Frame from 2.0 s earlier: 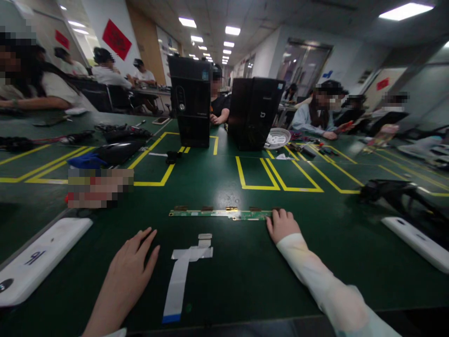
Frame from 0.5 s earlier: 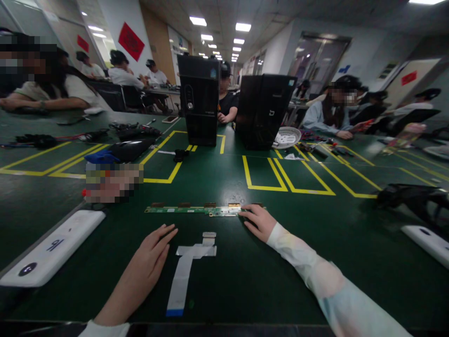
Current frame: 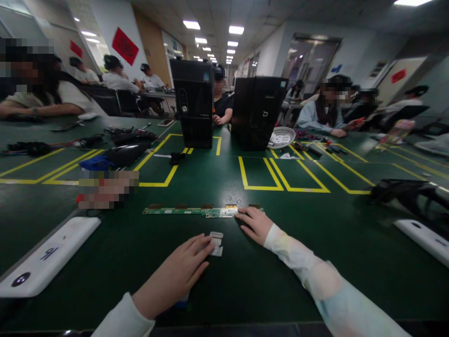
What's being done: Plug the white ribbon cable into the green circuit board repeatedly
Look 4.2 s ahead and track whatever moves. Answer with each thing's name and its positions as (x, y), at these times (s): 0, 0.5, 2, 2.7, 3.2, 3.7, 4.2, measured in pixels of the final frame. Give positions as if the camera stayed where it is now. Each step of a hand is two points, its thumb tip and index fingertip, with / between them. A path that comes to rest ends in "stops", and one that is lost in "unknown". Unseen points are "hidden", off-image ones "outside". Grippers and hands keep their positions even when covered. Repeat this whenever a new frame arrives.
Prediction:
white ribbon cable: (194, 257) (212, 244) stops
left hand: (204, 262)/(219, 244) (228, 249)/(236, 233) (230, 243)/(235, 230) (218, 234)/(221, 220) (170, 256)/(175, 236) (172, 252)/(175, 233) (172, 252)/(175, 233)
right hand: (242, 226)/(235, 217) (242, 226)/(235, 217) (243, 229)/(234, 219) (242, 229)/(234, 219) (242, 229)/(234, 219) (232, 240)/(223, 226) (231, 240)/(224, 226)

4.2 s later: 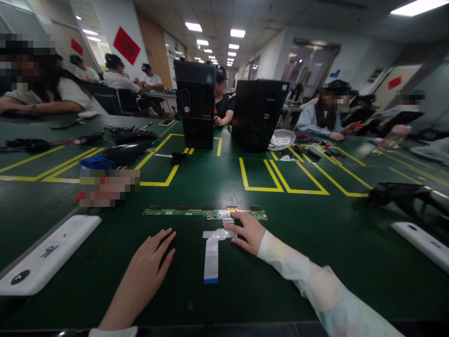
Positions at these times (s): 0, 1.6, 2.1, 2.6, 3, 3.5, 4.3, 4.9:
white ribbon cable: (213, 244) (339, 251) (335, 216) (331, 208) (322, 205) (245, 207) (185, 257) (185, 257)
long green circuit board: (206, 213) (351, 237) (349, 208) (346, 200) (347, 203) stops
right hand: (232, 240)/(225, 226) (368, 271)/(358, 255) (350, 229)/(355, 226) (345, 214)/(349, 217) (336, 213)/(337, 213) (262, 209)/(256, 202) (206, 258)/(199, 238) (265, 202)/(264, 192)

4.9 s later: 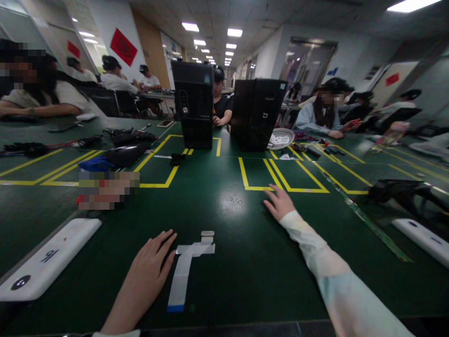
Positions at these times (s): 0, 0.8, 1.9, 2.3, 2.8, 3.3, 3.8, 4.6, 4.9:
white ribbon cable: (187, 258) (187, 258) (187, 258) (187, 258) (187, 258) (187, 258) (187, 258) (186, 257) (205, 251)
long green circuit board: (349, 201) (347, 202) (323, 224) (302, 219) (249, 210) (207, 214) (206, 213) (210, 215) (210, 214)
left hand: (174, 253)/(175, 235) (172, 255)/(174, 235) (174, 254)/(175, 234) (173, 254)/(174, 234) (173, 254)/(174, 234) (174, 254)/(175, 234) (173, 255)/(175, 234) (203, 261)/(214, 241) (222, 258)/(231, 238)
right hand: (265, 201)/(264, 191) (339, 207)/(350, 208) (339, 239)/(338, 231) (319, 233)/(316, 222) (261, 226)/(260, 211) (214, 238)/(220, 212) (245, 228)/(238, 214) (242, 232)/(236, 218) (241, 232)/(235, 218)

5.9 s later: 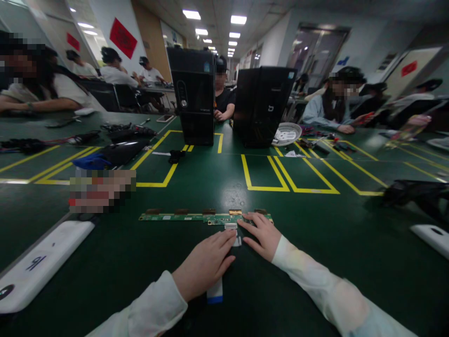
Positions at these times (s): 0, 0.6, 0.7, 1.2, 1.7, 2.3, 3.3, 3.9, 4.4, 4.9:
white ribbon cable: (216, 252) (213, 251) (213, 250) (213, 250) (213, 250) (221, 252) hidden (346, 218) (345, 224) (283, 219)
long green circuit board: (206, 218) (207, 218) (206, 218) (208, 219) (207, 223) (210, 226) hidden (369, 216) stops
left hand: (233, 259)/(239, 238) (232, 252)/(239, 235) (232, 252)/(240, 235) (217, 236)/(227, 226) (166, 265)/(171, 243) (168, 255)/(172, 235) stops
right hand: (244, 238)/(237, 222) (246, 237)/(237, 222) (246, 237)/(237, 222) (246, 237)/(238, 221) (244, 240)/(232, 228) (240, 254)/(231, 233) unknown

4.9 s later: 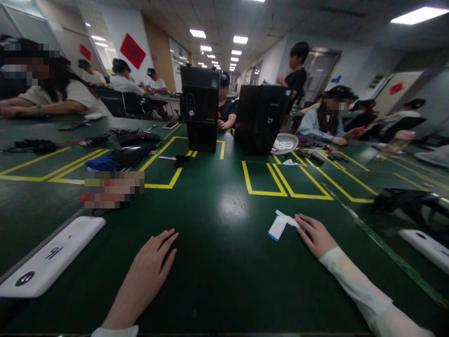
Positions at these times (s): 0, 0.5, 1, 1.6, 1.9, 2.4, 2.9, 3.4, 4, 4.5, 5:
white ribbon cable: (281, 222) (203, 239) (188, 259) stops
long green circuit board: (358, 220) (358, 220) (358, 220) (356, 217) (353, 222) (341, 231) (338, 232) (311, 225) (252, 214) (218, 221) (217, 221)
right hand: (299, 229)/(295, 218) (222, 241)/(216, 227) (247, 220)/(245, 203) (336, 210)/(352, 218) (335, 217)/(348, 218) (331, 240)/(331, 226) (347, 240)/(355, 236) (319, 237)/(324, 225) (254, 231)/(259, 211) (221, 235)/(230, 214) (240, 227)/(237, 217)

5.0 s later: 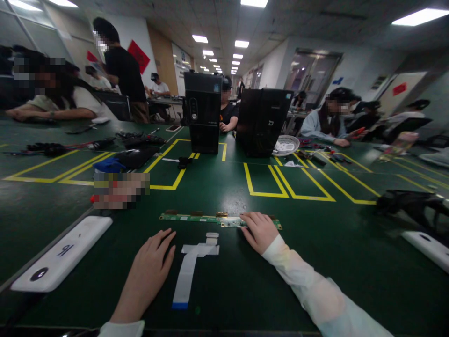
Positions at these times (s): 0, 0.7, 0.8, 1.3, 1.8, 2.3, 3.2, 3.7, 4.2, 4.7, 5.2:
white ribbon cable: (191, 257) (191, 257) (191, 257) (191, 258) (218, 253) (221, 253) (221, 252) (220, 251) stops
left hand: (174, 247)/(174, 233) (173, 247)/(174, 233) (175, 248)/(176, 233) (206, 260)/(218, 241) (235, 260)/(242, 241) (238, 262)/(242, 241) (238, 257)/(243, 238) (237, 255)/(243, 237) (243, 257)/(244, 237) (240, 256)/(242, 235) (238, 247)/(243, 233)
right hand: (242, 228)/(238, 218) (254, 233)/(246, 225) (252, 231)/(244, 225) (252, 234)/(243, 226) (250, 236)/(241, 225) stops

